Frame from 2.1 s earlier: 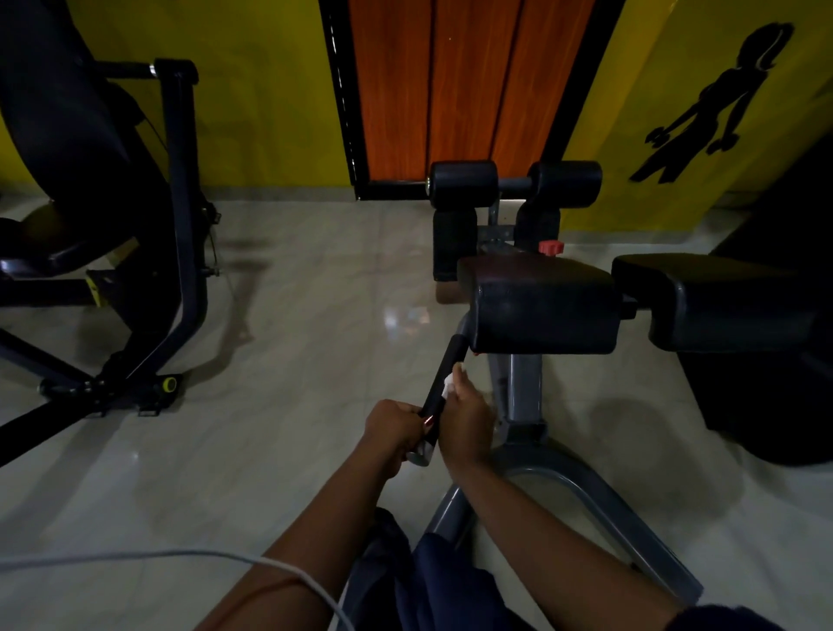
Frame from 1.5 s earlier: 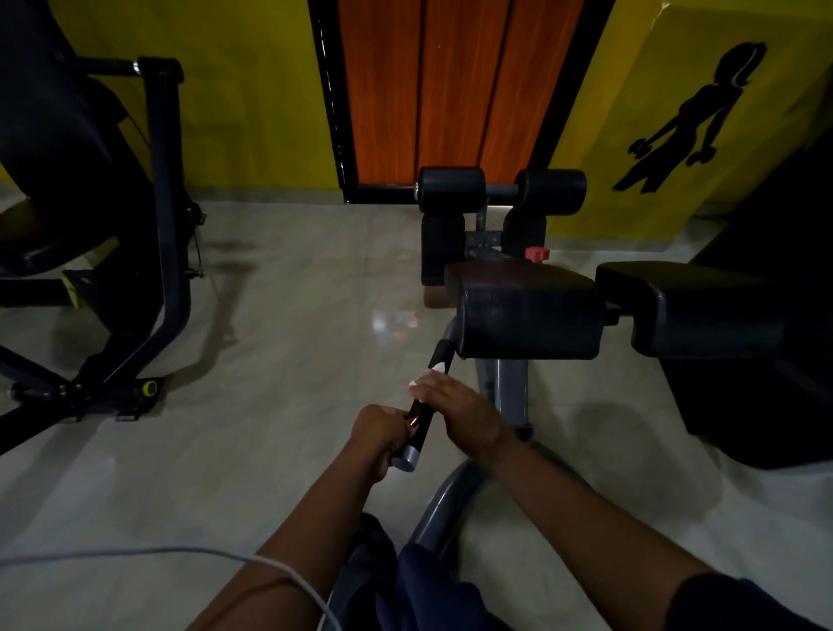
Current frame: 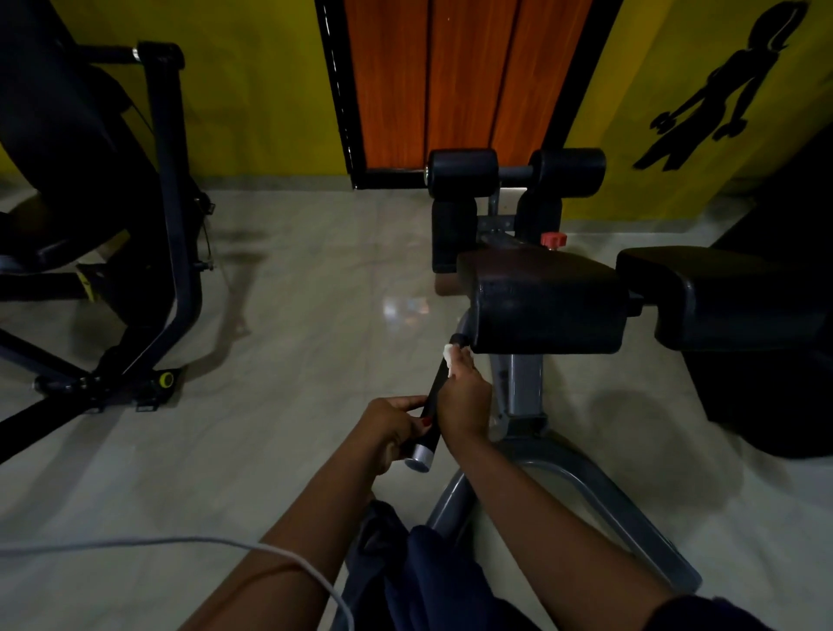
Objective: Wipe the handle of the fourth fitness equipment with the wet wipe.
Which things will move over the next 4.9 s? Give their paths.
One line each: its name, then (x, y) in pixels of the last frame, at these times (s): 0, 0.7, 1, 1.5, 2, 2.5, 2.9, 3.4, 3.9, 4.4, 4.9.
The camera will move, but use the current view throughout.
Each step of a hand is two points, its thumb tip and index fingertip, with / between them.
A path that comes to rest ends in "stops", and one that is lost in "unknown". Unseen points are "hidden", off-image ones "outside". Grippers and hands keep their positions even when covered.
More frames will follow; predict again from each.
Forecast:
white wet wipe: (450, 356) (435, 371) (431, 375) (467, 354) (452, 354) (464, 336) (459, 349) (451, 368) (433, 383) (449, 420) (422, 426)
left hand: (423, 433)/(428, 404) (423, 432)/(428, 406) (424, 429)/(429, 404) (424, 429)/(430, 405) (419, 433)/(430, 407) (421, 433)/(428, 408) (424, 431)/(426, 411) (422, 428)/(425, 410) (426, 427)/(409, 403) (421, 429)/(418, 425) (404, 437)/(415, 434)
right hand: (459, 375)/(451, 343) (438, 381)/(431, 365) (436, 388)/(429, 377) (466, 365)/(455, 355) (451, 377)/(454, 344) (437, 368)/(447, 363) (427, 375)/(438, 378) (444, 385)/(453, 361) (445, 395)/(428, 388) (442, 425)/(429, 416) (428, 442)/(422, 407)

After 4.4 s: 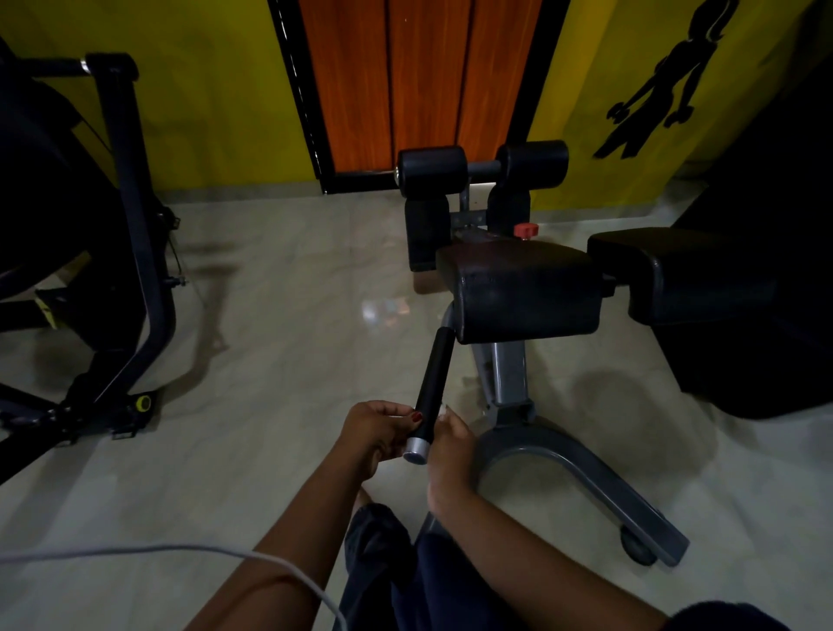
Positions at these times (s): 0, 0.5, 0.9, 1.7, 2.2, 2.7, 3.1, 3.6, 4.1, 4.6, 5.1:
white wet wipe: (442, 411) (418, 419) (411, 420) (422, 445) (414, 433) (477, 457) (592, 516) outside outside outside outside
left hand: (416, 422)/(412, 419) (401, 432)/(411, 428) (385, 432)/(398, 427) (399, 422)/(417, 433) (362, 418)/(390, 437) (459, 444)/(461, 430) (584, 527)/(588, 499) outside outside outside (823, 372)/outside
right hand: (436, 417)/(422, 409) (424, 434)/(415, 401) (409, 464)/(394, 440) (428, 450)/(423, 438) (424, 479)/(409, 446) (486, 467)/(483, 451) (613, 521)/(600, 508) outside outside outside outside

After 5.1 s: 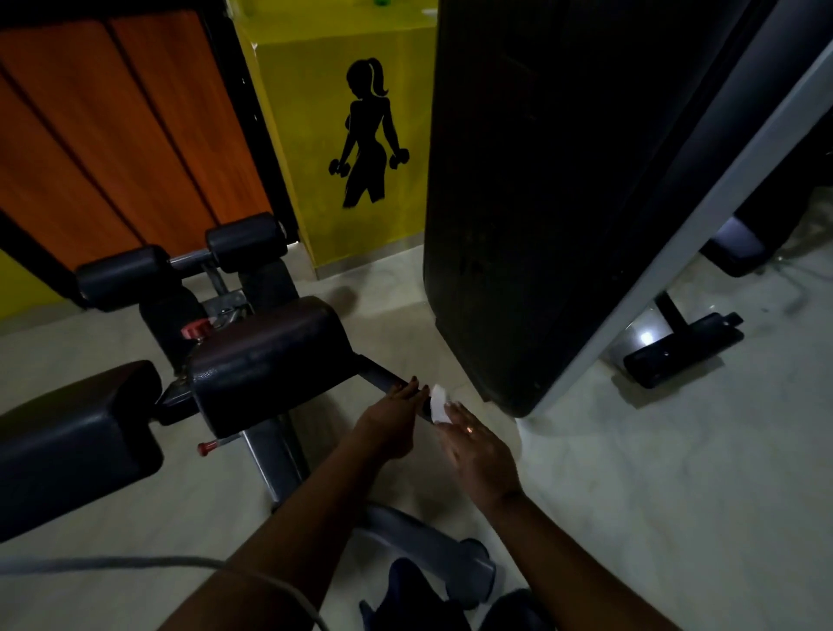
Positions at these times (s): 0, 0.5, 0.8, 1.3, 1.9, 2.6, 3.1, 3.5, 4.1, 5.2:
white wet wipe: (439, 405) (458, 412) (455, 427) (462, 402) (451, 430) (458, 396) (428, 390) (436, 405) (447, 428) (402, 404)
left hand: (397, 428)/(425, 380) (396, 433)/(426, 379) (396, 434)/(426, 379) (396, 434)/(426, 379) (394, 431)/(428, 379) (396, 433)/(428, 379) (398, 432)/(418, 375) (401, 429)/(411, 367) (402, 426)/(403, 367) (443, 430)/(451, 422)
right hand: (441, 441)/(438, 420) (467, 412)/(462, 411) (458, 424)/(453, 419) (464, 410)/(463, 396) (443, 427)/(465, 429) (453, 435)/(452, 404) (439, 425)/(430, 395) (429, 397)/(422, 385) (455, 418)/(439, 424) (418, 405)/(394, 409)

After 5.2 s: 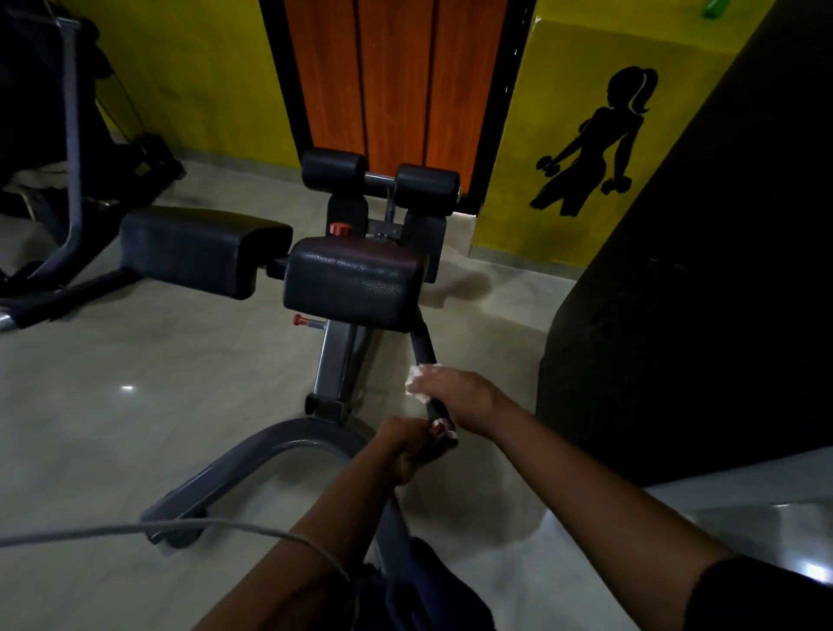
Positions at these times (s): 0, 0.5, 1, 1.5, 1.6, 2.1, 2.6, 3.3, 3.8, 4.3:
white wet wipe: (418, 383) (420, 402) (418, 387) (418, 368) (419, 370) (422, 367) (424, 366) (442, 385) (428, 402) (442, 386)
left hand: (435, 432)/(446, 430) (434, 437)/(447, 434) (438, 427)/(434, 429) (459, 425)/(446, 450) (450, 427)/(447, 447) (456, 426)/(439, 443) (455, 425)/(440, 443) (455, 424)/(439, 448) (455, 425)/(435, 445) (456, 432)/(426, 400)
right hand: (429, 394)/(409, 382) (424, 395)/(383, 368) (425, 380)/(394, 369) (432, 398)/(412, 401) (427, 415)/(417, 415) (432, 386)/(409, 391) (448, 380)/(417, 380) (457, 404)/(441, 379) (437, 413)/(418, 399) (442, 402)/(432, 393)

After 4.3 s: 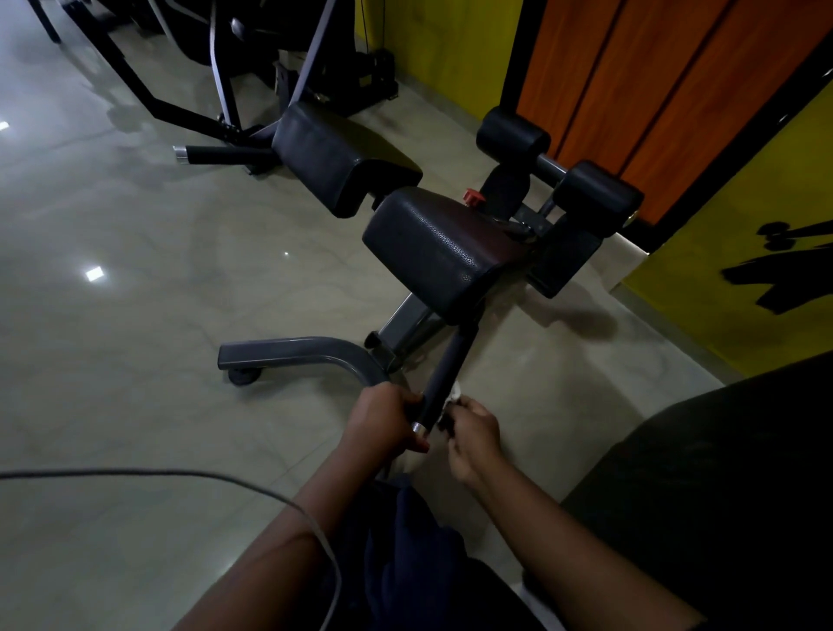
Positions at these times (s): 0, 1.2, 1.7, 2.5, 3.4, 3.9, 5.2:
white wet wipe: (453, 396) hidden hidden (460, 374) (458, 381) (456, 370) (467, 349)
left hand: (425, 445)/(422, 398) (425, 443)/(410, 419) (427, 445)/(408, 430) (429, 451)/(421, 393) (435, 400)/(425, 406) (440, 395)/(434, 400) (442, 389)/(432, 373)
right hand: (443, 410)/(439, 396) (427, 388)/(420, 388) (426, 393)/(416, 392) (447, 400)/(446, 378) (447, 396)/(448, 383) (460, 377)/(460, 368) (466, 349)/(479, 337)

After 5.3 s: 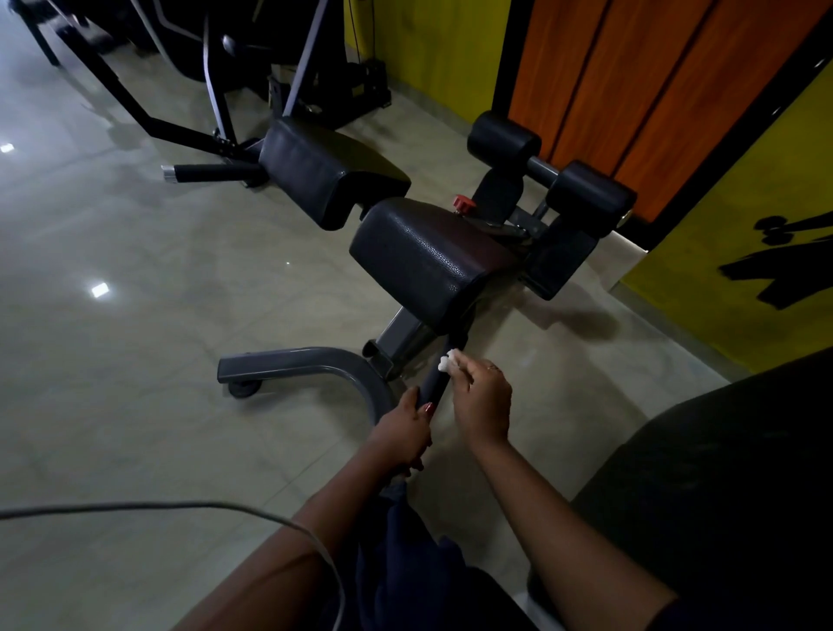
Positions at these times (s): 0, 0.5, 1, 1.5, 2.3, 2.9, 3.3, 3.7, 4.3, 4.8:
white wet wipe: (448, 363) (436, 358) (457, 377) (428, 362) (447, 345) (435, 347) (428, 365) (462, 337) (453, 364) (446, 386)
left hand: (431, 401)/(422, 386) (429, 399)/(424, 387) (429, 399)/(423, 391) (433, 400)/(416, 358) (435, 396)/(418, 360) (434, 396)/(410, 359) (452, 422)/(403, 362) (445, 411)/(424, 358) (436, 398)/(418, 356) (434, 395)/(423, 366)
right hand: (450, 366)/(454, 353) (449, 364)/(443, 351) (451, 385)/(443, 387) (433, 371)/(428, 358) (456, 350)/(455, 343) (440, 346)/(437, 345) (439, 363)/(428, 357) (467, 343)/(468, 341) (425, 391)/(413, 380) (446, 405)/(448, 390)

